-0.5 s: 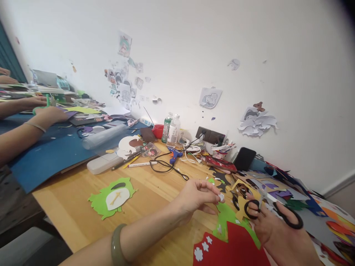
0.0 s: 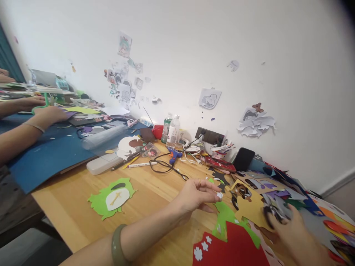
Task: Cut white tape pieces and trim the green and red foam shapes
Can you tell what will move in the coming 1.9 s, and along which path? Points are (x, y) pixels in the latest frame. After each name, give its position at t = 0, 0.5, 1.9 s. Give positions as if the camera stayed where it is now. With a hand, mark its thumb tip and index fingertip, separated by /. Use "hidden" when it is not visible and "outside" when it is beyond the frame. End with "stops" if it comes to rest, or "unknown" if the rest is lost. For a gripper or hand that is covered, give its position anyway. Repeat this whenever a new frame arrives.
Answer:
black-handled scissors: hidden (273, 216) (285, 209)
left hand: (225, 199)/(220, 193) (224, 202)/(220, 200) (246, 194)/(242, 193)

